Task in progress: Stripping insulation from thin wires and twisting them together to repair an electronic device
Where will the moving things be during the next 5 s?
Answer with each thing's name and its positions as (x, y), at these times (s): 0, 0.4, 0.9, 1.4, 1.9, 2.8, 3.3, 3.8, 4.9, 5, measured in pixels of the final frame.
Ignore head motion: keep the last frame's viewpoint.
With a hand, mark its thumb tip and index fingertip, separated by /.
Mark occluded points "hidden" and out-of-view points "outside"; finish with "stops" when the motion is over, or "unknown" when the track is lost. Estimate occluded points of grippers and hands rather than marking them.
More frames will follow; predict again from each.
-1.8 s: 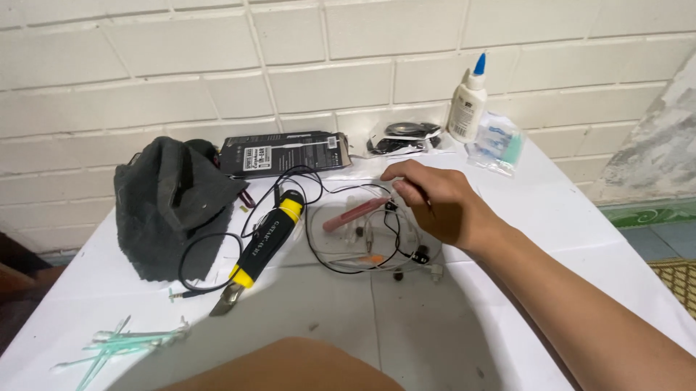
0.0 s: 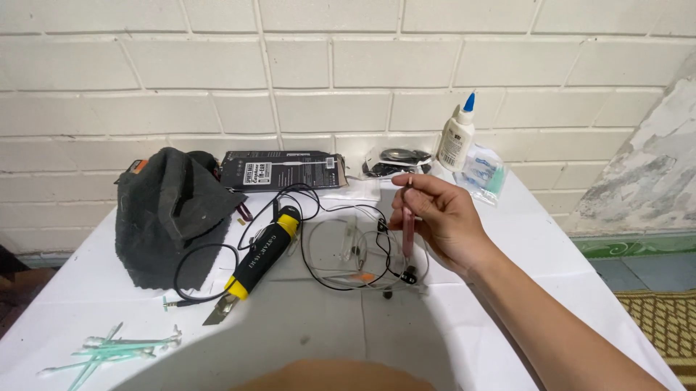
small pink-handled tool: (408, 228) (408, 231) (423, 238) (392, 223) hidden hidden hidden hidden hidden hidden
thin grey earphone cable: (364, 252) (368, 249) (376, 255) (373, 254) (372, 255) (374, 255) (371, 256) (370, 256) (383, 266) (382, 268)
right hand: (407, 190)/(396, 180) (399, 198)/(385, 196) (396, 221)/(391, 214) (389, 218)/(380, 227) (390, 216)/(378, 221) (392, 207)/(379, 215) (387, 207)/(385, 224) (391, 207)/(389, 231) (390, 217)/(381, 193) (385, 208)/(373, 189)

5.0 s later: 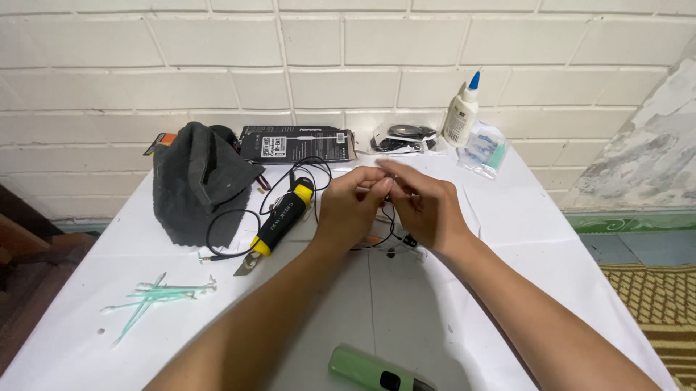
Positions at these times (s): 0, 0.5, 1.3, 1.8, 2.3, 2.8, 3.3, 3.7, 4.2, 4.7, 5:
small pink-handled tool: hidden (401, 211) (379, 189) hidden hidden hidden hidden hidden hidden hidden hidden
thin grey earphone cable: (385, 236) (399, 247) (382, 241) (379, 246) (381, 243) stops
black wired earphones: (390, 226) (389, 240) (371, 247) (370, 242) stops
left hand: (388, 180)/(388, 181) (402, 197)/(385, 166) (391, 186)/(395, 167) (384, 186)/(384, 187) (385, 190)/(390, 184) (382, 191)/(381, 190) (384, 192)/(382, 191) (383, 191)/(381, 194) stops
right hand: (389, 182)/(379, 164) (402, 171)/(404, 151) (402, 168)/(399, 160) (394, 183)/(392, 173) (390, 201)/(388, 177) (396, 196)/(392, 181) (398, 190)/(394, 177) stops

